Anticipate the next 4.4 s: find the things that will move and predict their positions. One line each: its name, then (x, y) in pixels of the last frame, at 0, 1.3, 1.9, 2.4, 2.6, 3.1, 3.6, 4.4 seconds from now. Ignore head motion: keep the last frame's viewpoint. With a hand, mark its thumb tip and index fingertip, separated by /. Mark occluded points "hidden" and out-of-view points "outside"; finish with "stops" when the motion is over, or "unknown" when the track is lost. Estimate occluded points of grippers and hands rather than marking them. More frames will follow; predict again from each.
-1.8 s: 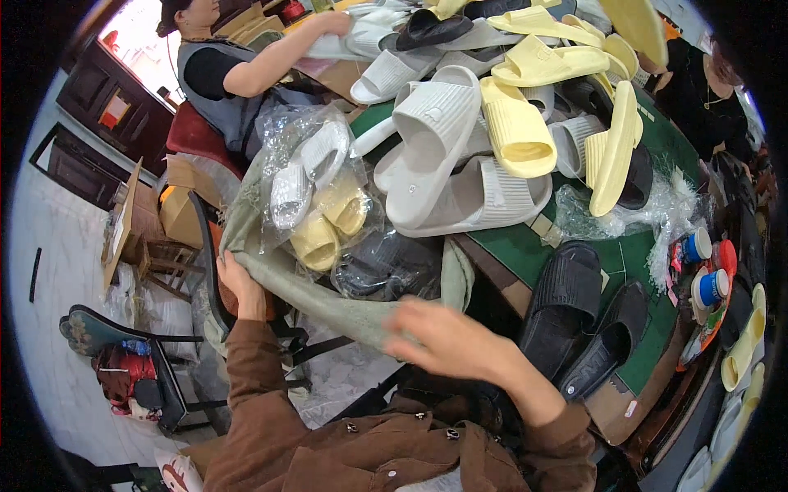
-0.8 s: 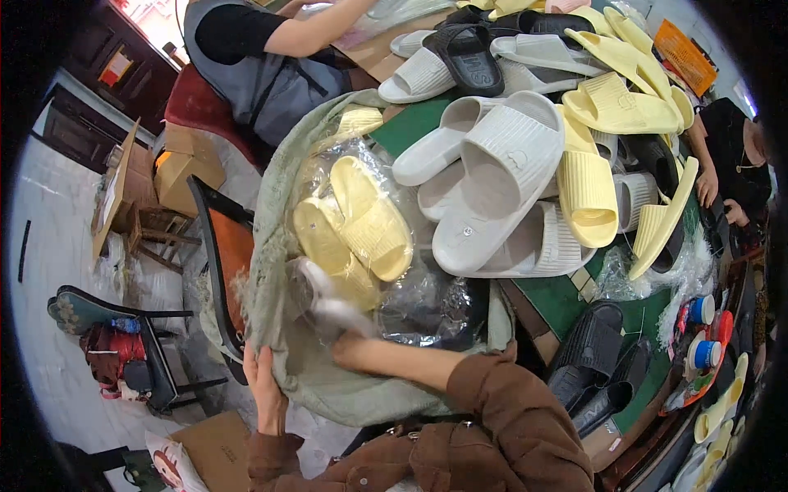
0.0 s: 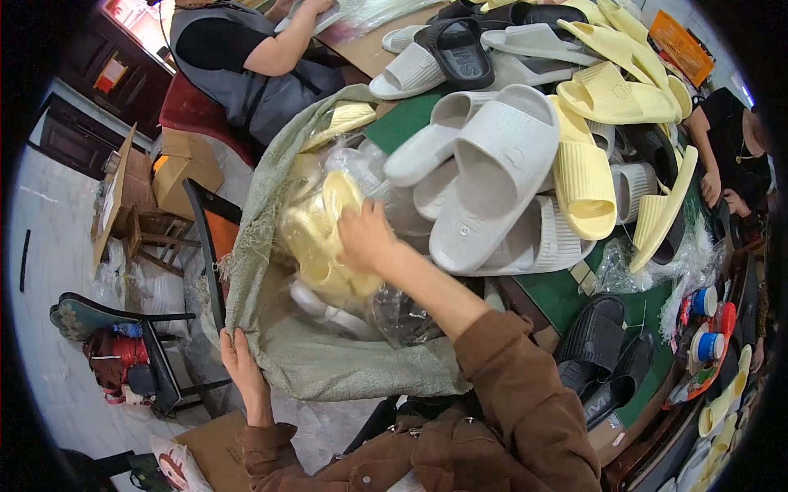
green woven sack: (332, 359) (373, 340) (392, 335) (385, 334) (372, 346) (349, 326) (371, 323) (371, 323)
bagged pair of yellow slippers: (327, 240) (320, 249) (337, 250) (348, 250) (349, 272) (339, 255) stops
thin clear plastic tie string: hidden hidden hidden hidden hidden hidden (511, 375) (589, 413)
left hand: (235, 334)/(229, 322) (379, 272)/(378, 230) (435, 256)/(441, 235) (414, 267)/(415, 230) (344, 276)/(334, 248) (245, 251)/(241, 233) (269, 182)/(275, 175) (556, 408)/(554, 417)
right hand: (343, 258)/(350, 225) (463, 330)/(495, 302) (468, 328)/(468, 320) (472, 335)/(477, 319) (461, 338)/(473, 316) (459, 339)/(470, 311) (511, 384)/(538, 348) (611, 424)/(621, 411)

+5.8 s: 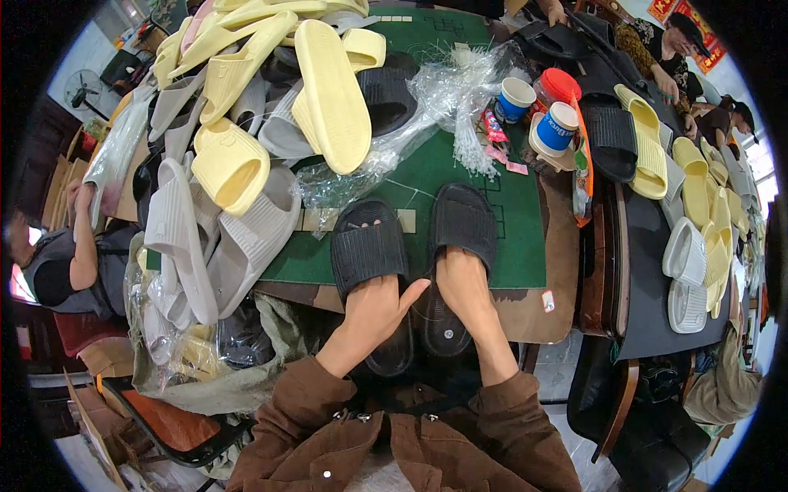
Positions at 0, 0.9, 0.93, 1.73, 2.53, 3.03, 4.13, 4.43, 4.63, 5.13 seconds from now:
black slipper: (373, 280) (391, 262) (389, 263) (389, 263) (386, 256) (387, 264) (392, 265) (389, 254) (392, 261) (438, 279)
black slipper with white size sticker: (457, 268) (461, 258) (458, 258) (511, 283) stops
thin clear plastic tie string: (419, 273) (422, 181) (419, 181) (419, 177) (406, 183) (399, 198) (414, 189) (430, 193) (440, 196) (464, 202)
left hand: (421, 291)/(382, 253) (440, 259)/(414, 205) (439, 259)/(414, 205) (442, 263)/(412, 210) (436, 269)/(410, 216) (436, 280)/(409, 231) (449, 269)/(420, 219) (454, 259)/(414, 240) (448, 256)/(409, 239) (485, 281)/(462, 280)
right hand: (444, 258)/(445, 239) (445, 235)/(439, 198) (445, 239)/(439, 202) (471, 344)/(464, 344) (504, 381)/(503, 382) (514, 398)/(517, 395) (524, 314)/(525, 315) (538, 361)/(540, 360) (540, 357)/(540, 358) (534, 244)/(527, 234)

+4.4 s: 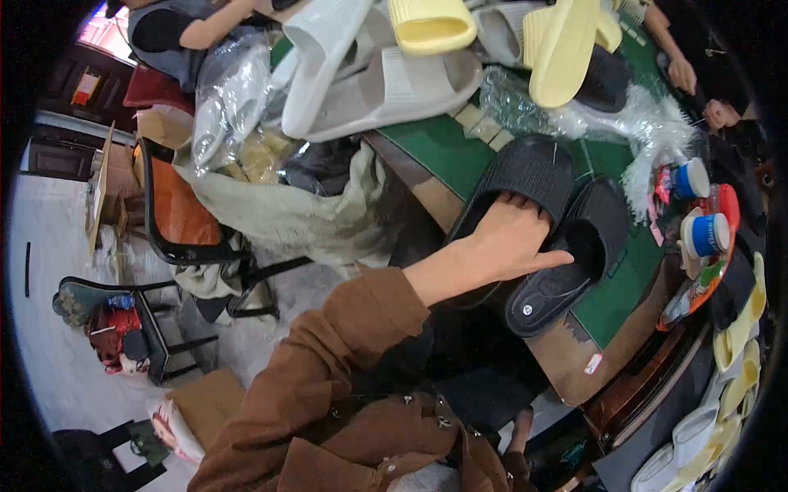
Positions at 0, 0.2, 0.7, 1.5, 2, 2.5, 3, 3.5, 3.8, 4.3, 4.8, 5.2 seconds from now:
black slipper: (511, 209) (504, 217) (527, 265) (541, 270) (535, 276) (542, 282) (536, 279) (535, 283) (531, 280) (533, 280) (547, 302) (547, 302)
thin clear plastic tie string: (581, 190) (587, 200) (600, 224) (607, 220) (597, 224) (611, 242) (618, 243) (600, 245) (610, 242) (604, 242) (620, 217) (606, 228)
left hand: (561, 262)/(539, 216) (554, 256)/(532, 212) (562, 304)/(544, 286) (584, 300)/(595, 240) (583, 309)/(562, 270) (587, 319)/(570, 282) (578, 312)/(559, 282) (576, 309)/(592, 250) (569, 307)/(587, 249) (554, 319)/(544, 284) (563, 265)/(576, 222) (599, 236)/(598, 230)
right hand: (517, 403)/(518, 404) (525, 403)/(523, 404) (633, 311)/(634, 297) (618, 218)/(631, 203) (603, 224)/(598, 225) (626, 230)/(614, 226) (653, 230)/(639, 219) (620, 240)/(615, 235) (628, 237)/(620, 231) (620, 239)/(615, 230) (628, 222)/(619, 216) (623, 223)/(615, 211)

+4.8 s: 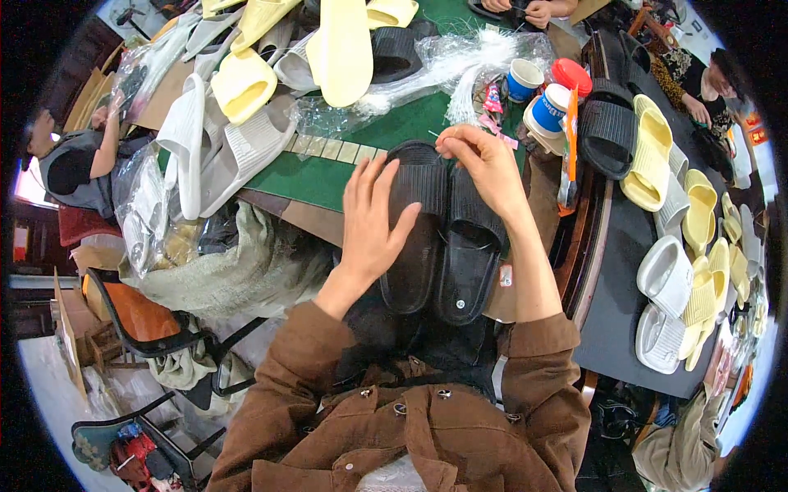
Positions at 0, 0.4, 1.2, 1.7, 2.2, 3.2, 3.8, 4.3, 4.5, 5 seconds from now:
thin clear plastic tie string: (441, 143) (443, 159) (453, 154) (456, 152) (458, 155) (453, 149) (438, 144) (441, 144) (447, 149) (445, 153)
left hand: (410, 205)/(396, 168) (441, 168)/(440, 165) (441, 161)/(438, 158) (441, 158)/(439, 161) (443, 159)/(443, 160) (432, 165)/(429, 163) (425, 162)/(426, 156) (429, 150)/(430, 141) (438, 153)/(438, 147) (439, 158)/(437, 159)
right hand: (448, 142)/(441, 143) (455, 146)/(445, 142) (469, 143)/(465, 153) (471, 143)/(464, 140) (471, 145)/(466, 150) (497, 175)/(499, 176) (447, 156)/(449, 151) (455, 159)/(456, 157) stops

